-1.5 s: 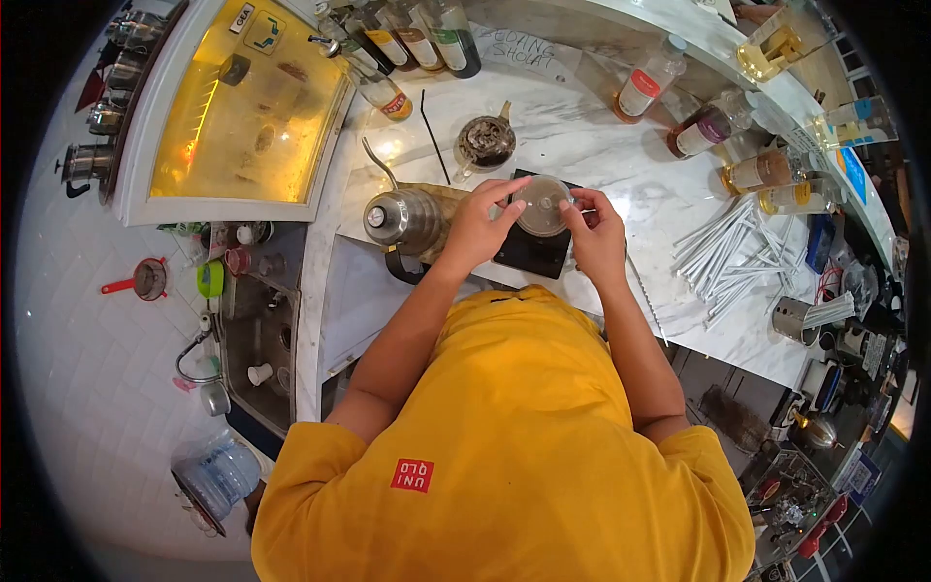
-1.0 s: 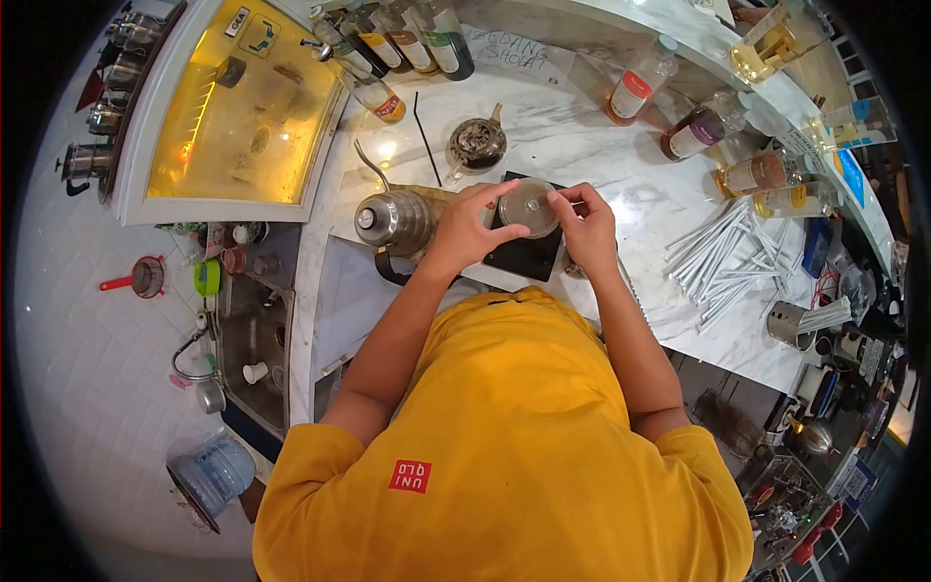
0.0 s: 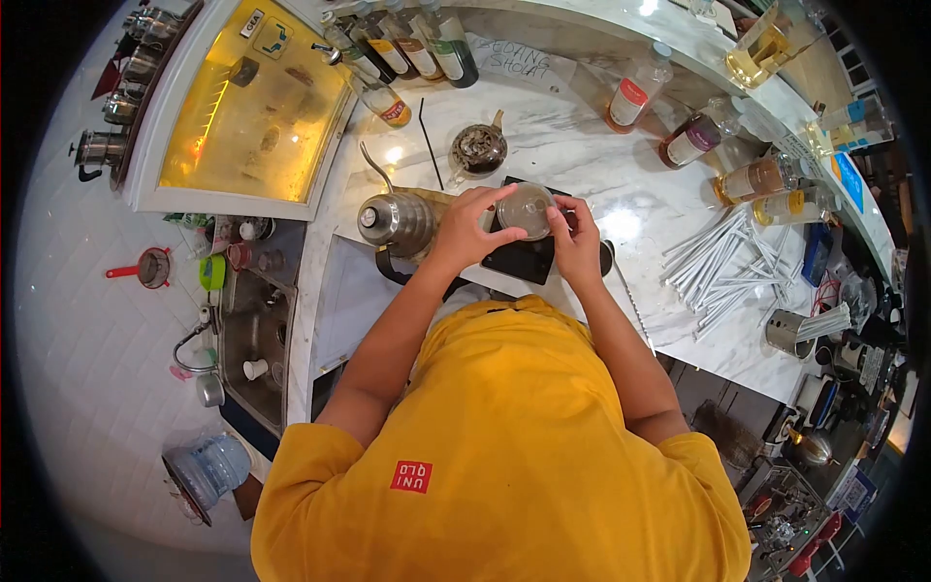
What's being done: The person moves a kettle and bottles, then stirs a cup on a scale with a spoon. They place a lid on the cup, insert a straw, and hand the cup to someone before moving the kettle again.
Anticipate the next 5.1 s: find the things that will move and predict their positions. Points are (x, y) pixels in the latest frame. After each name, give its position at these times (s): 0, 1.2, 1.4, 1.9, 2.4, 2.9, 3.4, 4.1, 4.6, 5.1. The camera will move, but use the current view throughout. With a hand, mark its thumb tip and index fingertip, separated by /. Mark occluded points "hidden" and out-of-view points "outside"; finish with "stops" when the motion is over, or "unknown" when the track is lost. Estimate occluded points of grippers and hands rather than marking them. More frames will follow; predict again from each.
black bendy straw: (429, 145) (429, 145) (427, 151) (427, 152) (428, 151) (409, 146) (427, 149) (473, 152) (598, 190) (561, 196)
left hand: (521, 235)/(514, 185) (422, 149)/(428, 131) (425, 153)/(435, 147) (432, 155)/(432, 158) (432, 160)/(431, 163) (417, 162)/(414, 158) (419, 195)/(420, 181) (478, 179)/(483, 177) (496, 206)/(492, 172) (513, 240)/(505, 186)
right hand: (548, 211)/(552, 200) (550, 219)/(575, 200) (497, 222)/(522, 198) (466, 250)/(493, 230) (465, 245)/(492, 225) (470, 239)/(486, 222) (447, 225)/(455, 217) (495, 238)/(503, 230) (550, 202)/(556, 196) (552, 203)/(556, 192)

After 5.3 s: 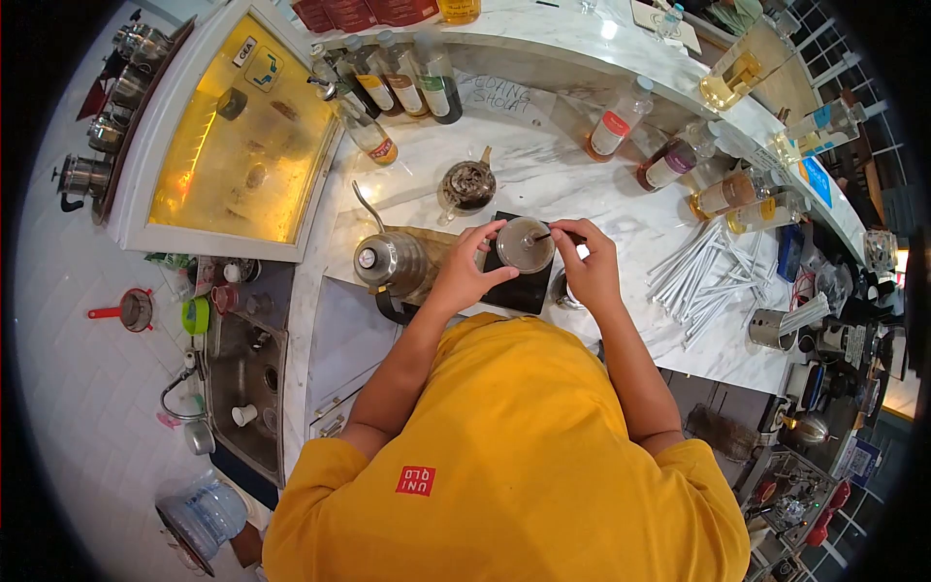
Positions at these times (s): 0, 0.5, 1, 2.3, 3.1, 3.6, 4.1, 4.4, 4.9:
lidded plastic cup of coffee: (524, 246) (524, 245) (523, 246) outside outside stops
black bendy straw: (550, 234) (562, 233) (558, 236) outside outside stops
left hand: (515, 274)/(504, 223) (503, 268)/(494, 230) (484, 254)/(475, 234) (481, 243)/(472, 222) (478, 233)/(470, 213) (467, 228)/(462, 209) (465, 223)/(458, 205) (477, 236)/(470, 215) (487, 279)/(482, 254)
right hand: (555, 235)/(553, 224) (535, 263)/(551, 222) (514, 276)/(533, 218) outside outside outside (513, 15)/outside (565, 133)/(588, 103) (538, 299)/(545, 272)

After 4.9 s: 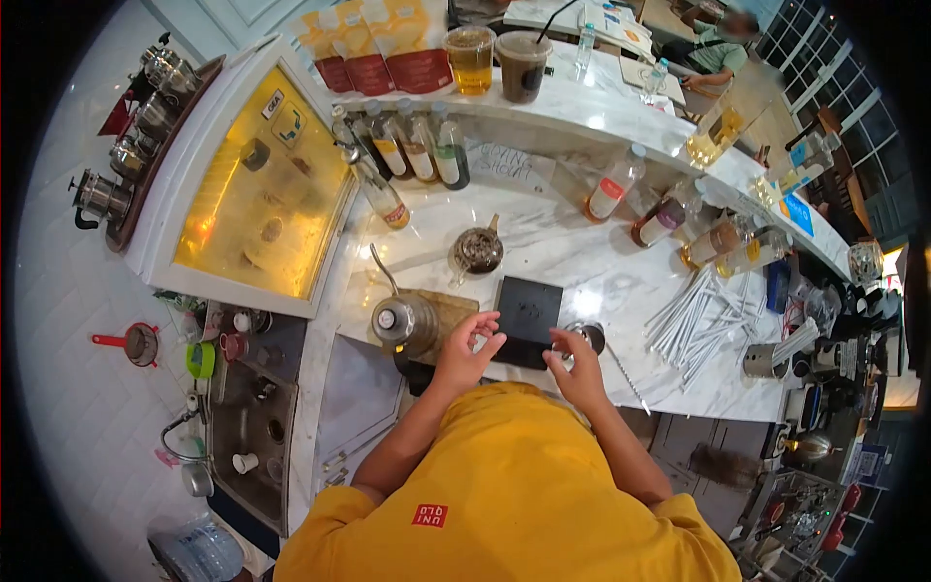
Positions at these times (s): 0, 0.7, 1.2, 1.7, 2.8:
steel gooseneck kettle: (402, 323) (402, 323) (399, 321) (421, 322) (423, 324)
left hand: (501, 339)/(495, 316) (355, 281)/(351, 269) (384, 261)/(391, 259) (381, 276)/(386, 273) (410, 341)/(408, 327)
right hand: (547, 355)/(553, 331) (419, 369)/(430, 354) (405, 355)/(406, 366) (448, 333)/(454, 357) (507, 365)/(512, 362)

